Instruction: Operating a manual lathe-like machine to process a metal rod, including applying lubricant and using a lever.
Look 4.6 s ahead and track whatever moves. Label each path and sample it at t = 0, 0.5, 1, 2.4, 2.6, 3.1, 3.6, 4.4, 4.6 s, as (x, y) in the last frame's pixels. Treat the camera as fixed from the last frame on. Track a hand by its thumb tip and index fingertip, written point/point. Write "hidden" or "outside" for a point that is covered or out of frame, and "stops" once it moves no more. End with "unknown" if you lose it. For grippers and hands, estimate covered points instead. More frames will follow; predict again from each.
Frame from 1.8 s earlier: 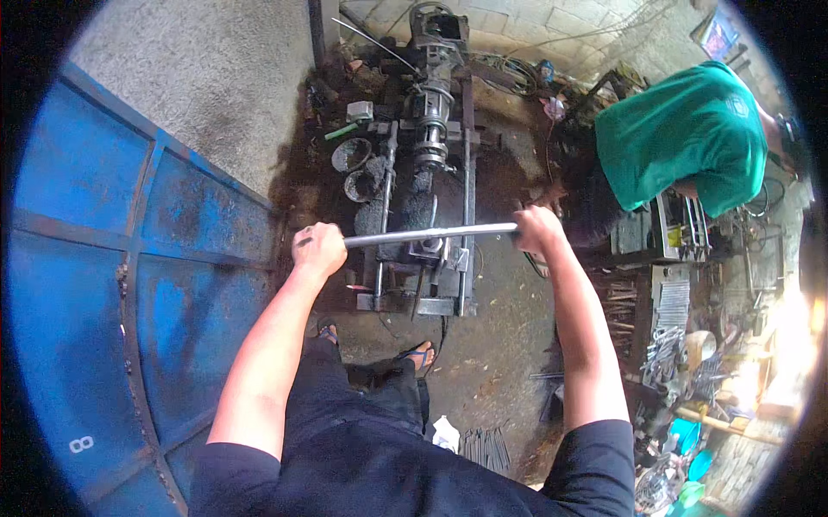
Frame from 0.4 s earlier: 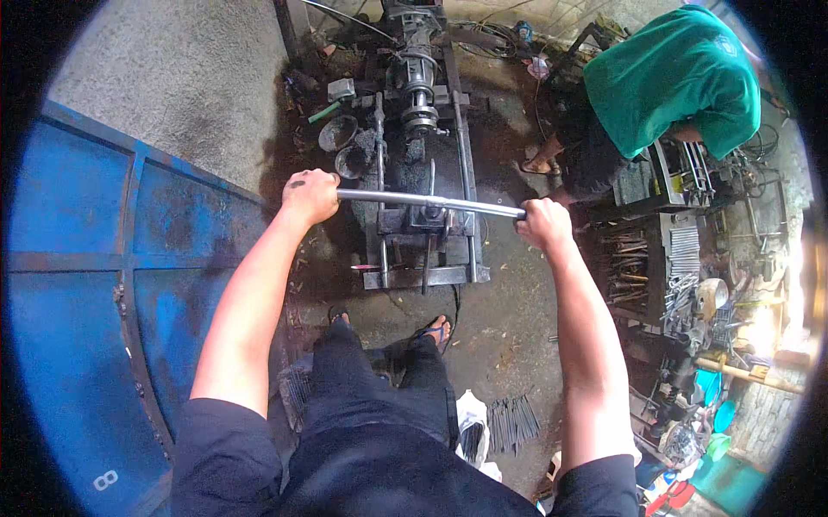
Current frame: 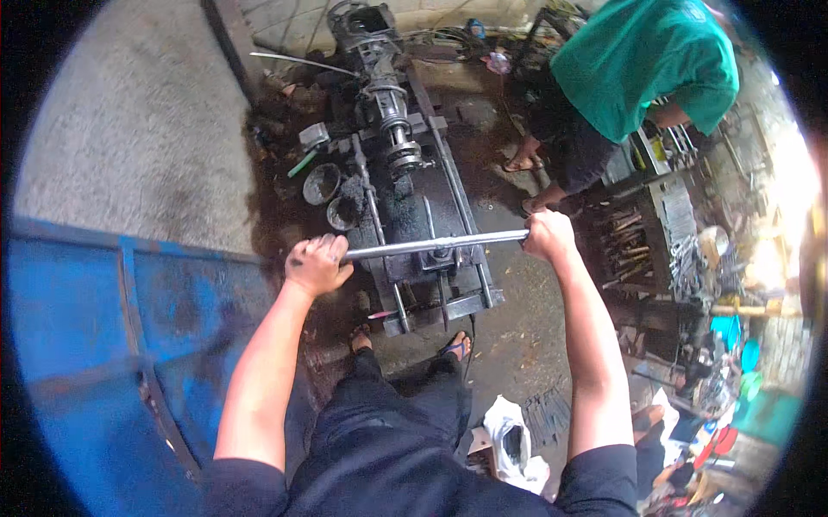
long steel T-handle bar: (437, 243) (437, 233) (432, 260) (441, 254) stops
red-handled toothbrush: (380, 314) (380, 314) (380, 314) hidden hidden hidden hidden (409, 236) (407, 242)
left hand: (348, 266)/(339, 250) (334, 238)/(329, 237) (320, 262)/(335, 269) (374, 241)/(387, 233) (417, 217)/(431, 215) (431, 216)/(436, 217) (429, 213)/(435, 221) stops
right hand: (532, 238)/(537, 235) (534, 226)/(536, 227) (509, 267)/(531, 239) (373, 302)/(378, 301) (361, 302)/(374, 301) (376, 299)/(395, 310) (360, 307)/(380, 314) (387, 243)/(397, 244) (387, 247)/(392, 250)

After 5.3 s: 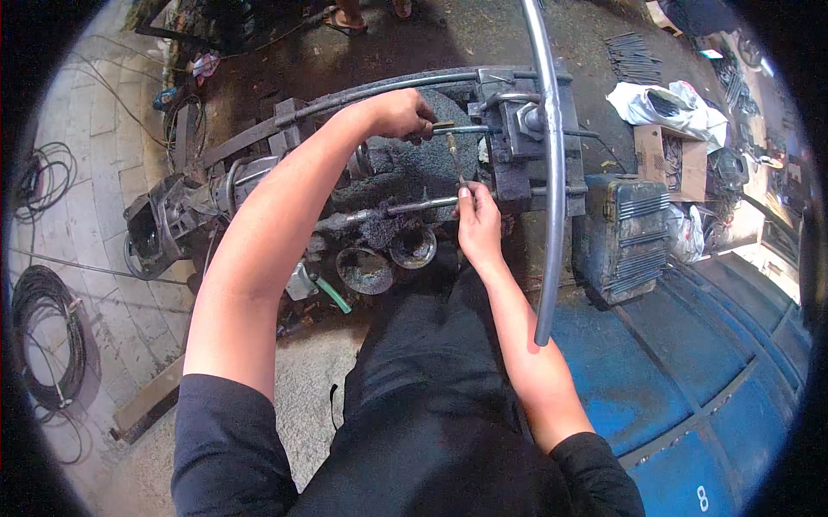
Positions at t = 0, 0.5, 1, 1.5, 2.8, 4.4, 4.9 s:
red-handled toothbrush: (458, 165) (460, 166) (460, 163) (460, 163) (436, 154) (433, 158) (459, 165)
small flat brass-colored tool: (440, 125) (441, 125) (442, 126) (443, 127) (391, 207) (444, 226) (447, 230)
left hand: (430, 132)/(432, 126) (428, 130)/(431, 125) (430, 132)/(434, 125) (430, 133)/(435, 126) (391, 221)/(388, 204) (440, 240)/(438, 222) (443, 244)/(441, 227)
right hand: (463, 190)/(461, 192) (464, 186)/(463, 186) (465, 185)/(461, 185) (466, 185)/(465, 183) (449, 177)/(449, 173) (452, 175)/(451, 172) (466, 192)/(467, 184)

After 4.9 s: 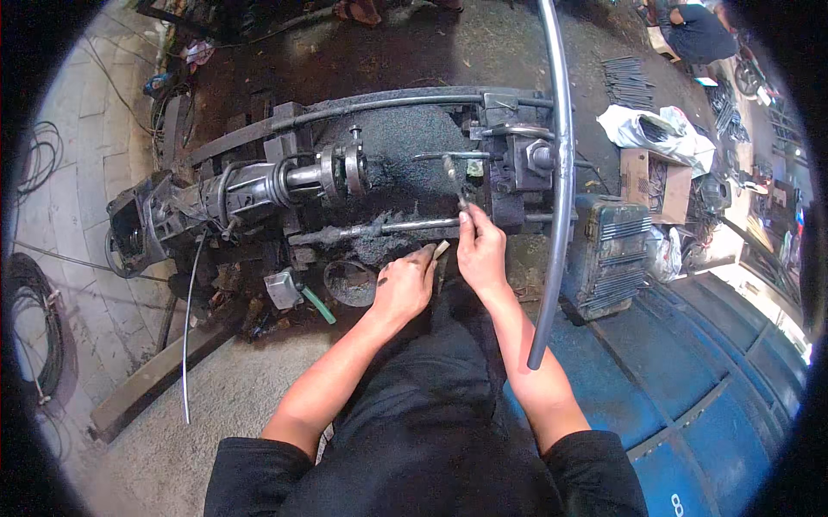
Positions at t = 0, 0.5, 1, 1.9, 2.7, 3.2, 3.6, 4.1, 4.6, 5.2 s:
red-handled toothbrush: (457, 186) (458, 182) (448, 170) (445, 177) (455, 167) (459, 200) (523, 247) (535, 215) hidden hidden
small flat brass-colored tool: (440, 249) (443, 250) (445, 252) (445, 260) (460, 250) hidden hidden hidden hidden hidden
long thin metal rod: (188, 326) (188, 326) (188, 326) (188, 326) (188, 326) (188, 326) (188, 326) (188, 326) (188, 326) (202, 336)
left hand: (435, 263)/(434, 245) (437, 264)/(436, 248) (439, 263)/(439, 252) (449, 263)/(445, 257) (461, 256)/(460, 252) (469, 253)/(464, 250) (489, 245)/(482, 241) (511, 221)/(504, 226) (396, 282)/(398, 272) (212, 332)/(193, 325)
right hand: (463, 214)/(463, 205) (467, 208)/(466, 201) (457, 192)/(456, 193) (461, 202)/(458, 198) (467, 193)/(465, 193) (482, 225)/(477, 220) (527, 284)/(526, 267) (522, 245)/(522, 220) (422, 316)/(402, 292) (210, 298)/(208, 302)

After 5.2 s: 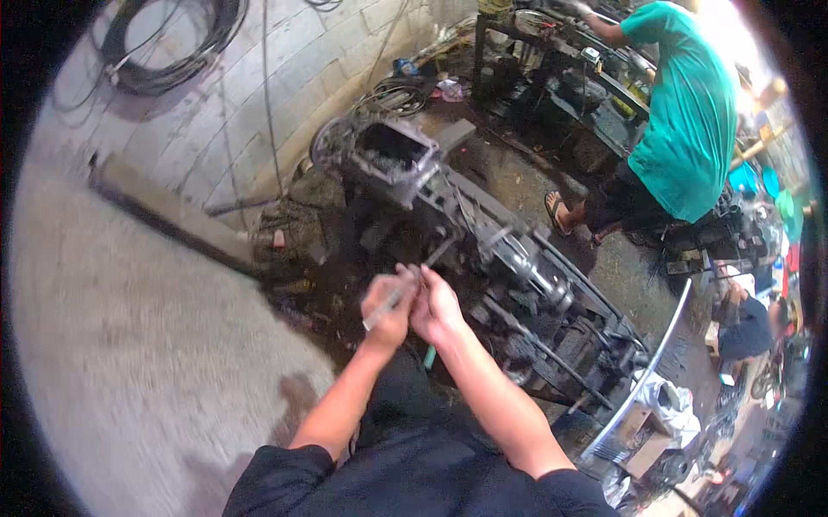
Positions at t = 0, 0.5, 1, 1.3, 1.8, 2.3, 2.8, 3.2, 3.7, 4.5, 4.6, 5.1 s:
long thin metal rod: (405, 284) (377, 188) (372, 178) (373, 189) (382, 196) (400, 136) (384, 115) (461, 240) (424, 276) (411, 247) (401, 232) (383, 200)
round metal pulley wheel: (331, 145) (333, 129) (343, 138) (339, 137) (333, 128) (346, 129) (344, 128) (330, 129) (327, 124) (327, 124) (327, 124) (332, 135)
left hand: (411, 291)/(405, 271) (330, 136)/(333, 125) (352, 131)/(360, 122) (343, 144)/(349, 132) (351, 126)/(358, 107) (364, 133)/(369, 121) (364, 133)/(366, 122) (345, 141)/(347, 125) (394, 244)/(404, 237) (415, 254)/(433, 241) (403, 218)/(416, 204) (344, 125)/(343, 108)
right hand: (424, 270)/(408, 268) (383, 185)/(396, 179) (383, 174)/(387, 167) (380, 190)/(396, 180) (388, 209)/(407, 200) (426, 167)/(427, 166) (406, 129)/(409, 132) (465, 269)/(467, 274) (426, 294)/(432, 290) (416, 265)/(420, 260) (406, 246)/(414, 239) (389, 205)/(399, 200)

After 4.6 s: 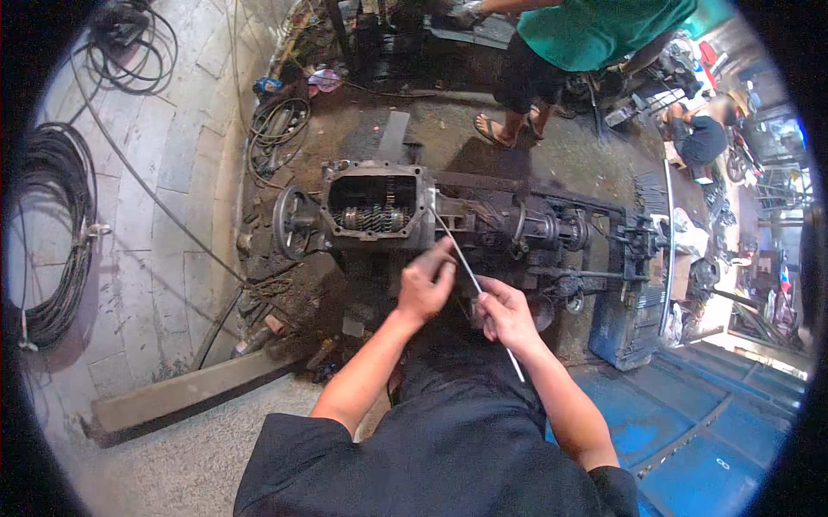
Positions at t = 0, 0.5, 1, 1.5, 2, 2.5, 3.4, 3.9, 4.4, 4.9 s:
long thin metal rod: (480, 292) (420, 264) (492, 292) (512, 317) (506, 306) (468, 308) stops
left hand: (447, 266)/(448, 246) (293, 202)/(278, 185) (315, 216)/(305, 198) (500, 304)/(504, 284) (500, 301)/(501, 278) (487, 327)/(470, 327) (545, 200)/(537, 201) (556, 204)/(544, 199) stops
right hand: (479, 294)/(471, 279) (420, 260)/(417, 245) (492, 297)/(485, 275) (512, 316)/(505, 297) (526, 297)/(513, 291) (690, 246)/(687, 238) (642, 226)/(632, 222) (639, 228)/(633, 223) (636, 225)/(629, 222) (634, 224)/(627, 221)

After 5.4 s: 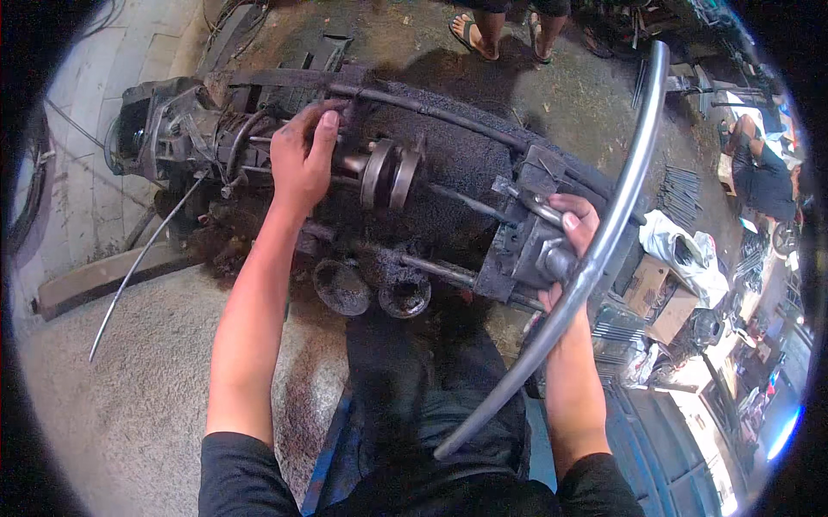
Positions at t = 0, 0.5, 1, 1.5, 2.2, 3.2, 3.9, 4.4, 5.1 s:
dark steel sliding vise carriage: (525, 235) (526, 235) (515, 233) (518, 221) (520, 220) (519, 222) (511, 215) (510, 212) (519, 215)
left hand: (333, 113)/(334, 105) (335, 115)/(339, 107) (331, 122)/(335, 113) (335, 125)/(340, 111) (334, 126)/(337, 114) (335, 131)/(339, 113) (335, 127)/(337, 110) (333, 122)/(333, 106) (330, 119)/(330, 104)
right hand: (564, 217)/(553, 203) (568, 215)/(556, 203) (569, 227)/(552, 211) (578, 235)/(560, 222) (574, 241)/(557, 223) (586, 251)/(566, 235) (584, 239)/(562, 218) (582, 230)/(559, 214) (563, 227)/(547, 209)

